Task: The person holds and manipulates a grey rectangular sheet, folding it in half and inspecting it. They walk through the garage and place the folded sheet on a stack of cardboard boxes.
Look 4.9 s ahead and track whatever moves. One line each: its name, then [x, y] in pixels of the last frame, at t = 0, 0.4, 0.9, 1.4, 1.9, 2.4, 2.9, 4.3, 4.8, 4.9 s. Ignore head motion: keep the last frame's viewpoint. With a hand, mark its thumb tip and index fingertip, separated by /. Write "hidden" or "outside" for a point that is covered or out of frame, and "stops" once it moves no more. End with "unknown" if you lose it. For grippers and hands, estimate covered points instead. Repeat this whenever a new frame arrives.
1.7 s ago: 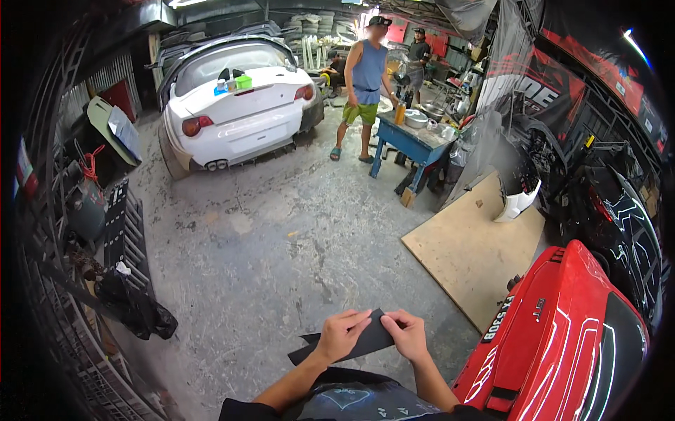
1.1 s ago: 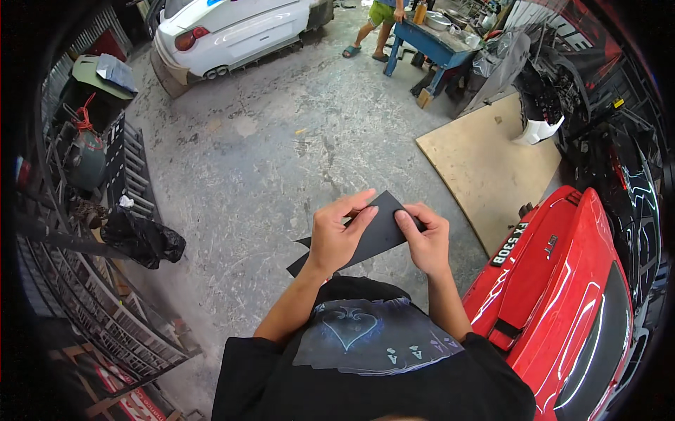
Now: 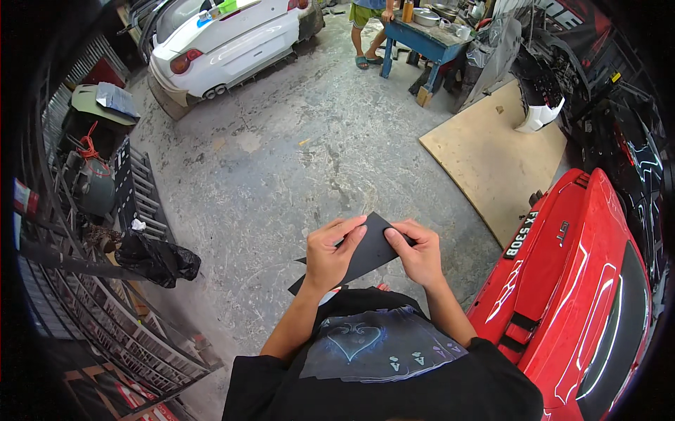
dark grey rectangular sheet: [356, 256] [352, 260] [354, 253] [361, 254] [362, 258] [373, 250] [370, 252] [363, 261] [357, 262] [357, 262]
left hand: [362, 230]/[363, 217] [356, 238]/[352, 235] [349, 235]/[348, 228] [350, 228]/[337, 239] [349, 227]/[342, 237] [365, 215]/[362, 207] [360, 218]/[357, 207] [366, 229]/[365, 236] [361, 226]/[360, 235] [361, 226]/[359, 236]
right hand: [389, 233]/[385, 230] [379, 244]/[378, 234] [382, 249]/[385, 236] [390, 240]/[393, 225] [384, 237]/[384, 232] [400, 232]/[398, 230] [395, 234]/[393, 232] [391, 238]/[388, 235] [400, 230]/[398, 231] [400, 230]/[398, 233]

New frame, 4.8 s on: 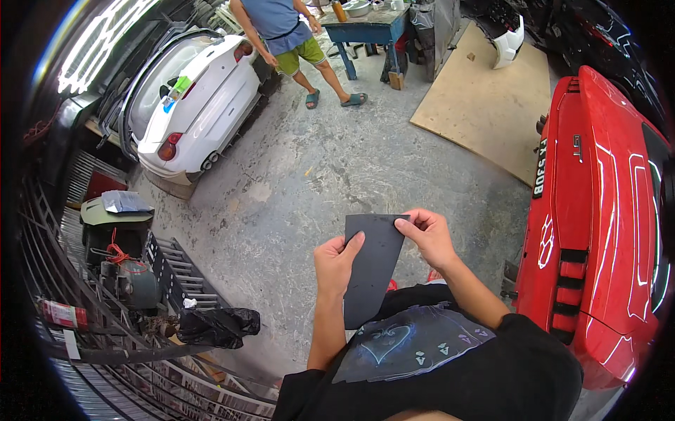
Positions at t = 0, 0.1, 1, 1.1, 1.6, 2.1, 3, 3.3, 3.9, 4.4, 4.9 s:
dark grey rectangular sheet: [370, 266] [370, 266] [371, 265] [373, 268] [366, 264] [366, 262] [407, 230] [409, 231] [395, 227] [370, 217] [371, 174]
left hand: [360, 234]/[363, 242] [359, 233]/[363, 242] [360, 241]/[353, 259] [363, 245]/[359, 257] [357, 247]/[357, 249] [349, 241]/[349, 239] [392, 213]/[389, 199] [392, 215]/[388, 198] [376, 209]/[369, 199] [350, 206]/[342, 193] [358, 163]/[353, 152]
right hand: [399, 222]/[399, 223] [399, 222]/[399, 224] [407, 227]/[407, 229] [412, 229]/[412, 230] [399, 233]/[400, 231] [394, 240]/[397, 237] [443, 214]/[441, 220] [446, 209]/[441, 214] [431, 207]/[429, 212] [399, 198]/[397, 202] [398, 164]/[399, 170]

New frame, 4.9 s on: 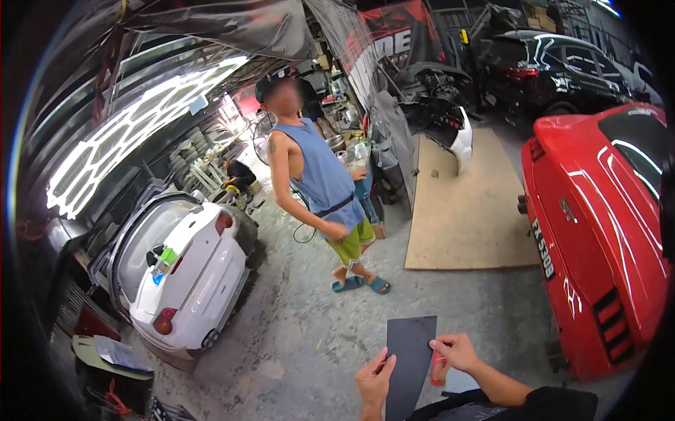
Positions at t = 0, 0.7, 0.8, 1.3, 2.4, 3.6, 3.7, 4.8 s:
dark grey rectangular sheet: [408, 363] [371, 256] [377, 244] [378, 234] [400, 245] [398, 241] [394, 242] [396, 248]
left hand: [393, 358]/[384, 348] [354, 254]/[349, 250] [362, 242]/[357, 237] [365, 228]/[362, 222] [386, 238]/[384, 231] [384, 238]/[381, 232] [380, 239]/[375, 233] [380, 243]/[377, 238]
right hand: [432, 344]/[433, 347] [385, 237]/[388, 243] [392, 234]/[395, 240] [399, 230]/[402, 233] [419, 245]/[421, 249] [421, 235]/[417, 232] [435, 195]/[440, 185] [412, 246]/[414, 253]

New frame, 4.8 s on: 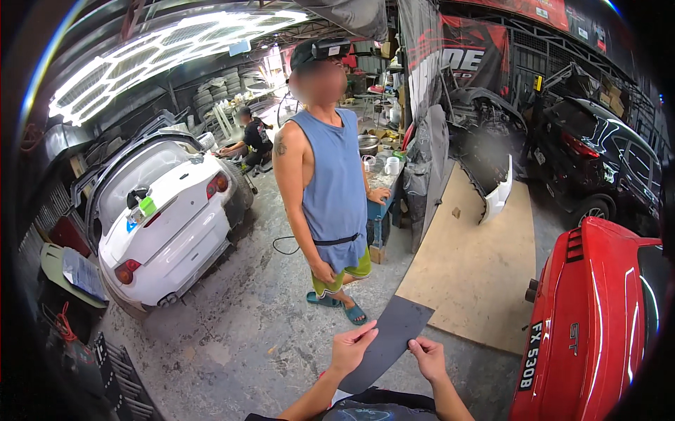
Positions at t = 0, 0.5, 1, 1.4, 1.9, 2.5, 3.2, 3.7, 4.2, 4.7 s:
left hand: [374, 332]/[373, 322] [377, 333]/[376, 321] [372, 336]/[372, 326] [368, 334]/[367, 325] [368, 336]/[368, 328] [369, 338]/[368, 329] [378, 334]/[377, 323] [379, 336]/[381, 334] [385, 343]/[387, 344] [388, 341]/[391, 340]
right hand: [409, 342]/[408, 348] [413, 340]/[411, 345] [413, 340]/[411, 344] [410, 342]/[407, 346] [413, 341]/[411, 345] [413, 339]/[411, 342] [421, 339]/[420, 342] stops

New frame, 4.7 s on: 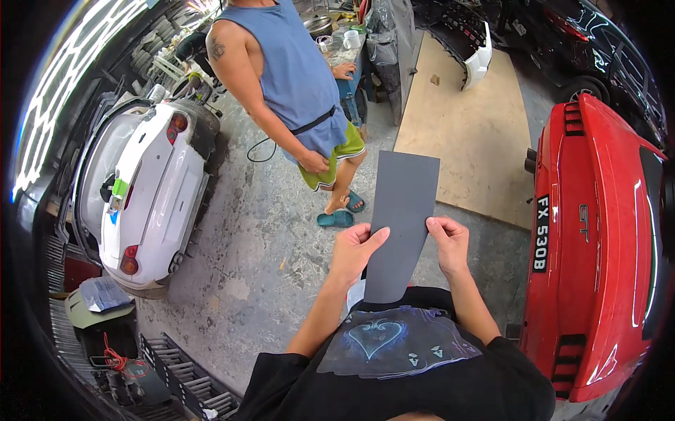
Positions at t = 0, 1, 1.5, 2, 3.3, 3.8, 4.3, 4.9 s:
dark grey rectangular sheet: [401, 224] [399, 223] [394, 221] [399, 219] [413, 210] [404, 209] stops
left hand: [386, 231]/[388, 229] [385, 239]/[387, 237] [378, 234]/[383, 236] [386, 232]/[390, 233] [399, 242]/[401, 242] [392, 242]/[395, 241] [396, 239]/[398, 238] [391, 241]/[394, 235]

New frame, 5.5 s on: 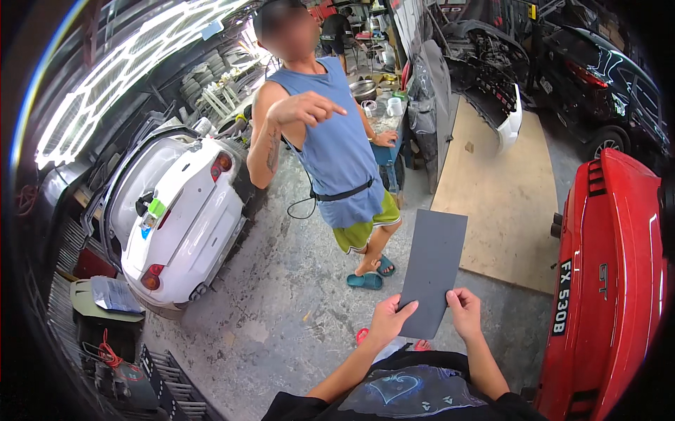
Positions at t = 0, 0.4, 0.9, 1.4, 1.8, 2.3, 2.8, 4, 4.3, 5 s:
dark grey rectangular sheet: [431, 273] [432, 267] [441, 264] [452, 262] [455, 264] [457, 263] [471, 262] [445, 263] stops
left hand: [416, 304]/[419, 297] [418, 299]/[421, 291] [421, 298]/[423, 291] [418, 296]/[414, 281] [423, 296]/[419, 280] [425, 297]/[422, 283] [431, 297]/[428, 284] [425, 301]/[427, 303] [425, 298]/[427, 301] [425, 295]/[428, 298]
right hand: [450, 293]/[447, 298] [450, 291]/[448, 294] [452, 291]/[450, 294] [458, 291]/[453, 295] [462, 293]/[457, 296] [463, 293]/[459, 296] [468, 292]/[464, 296] [457, 294]/[453, 299] [455, 292]/[450, 296] [457, 289]/[454, 292]

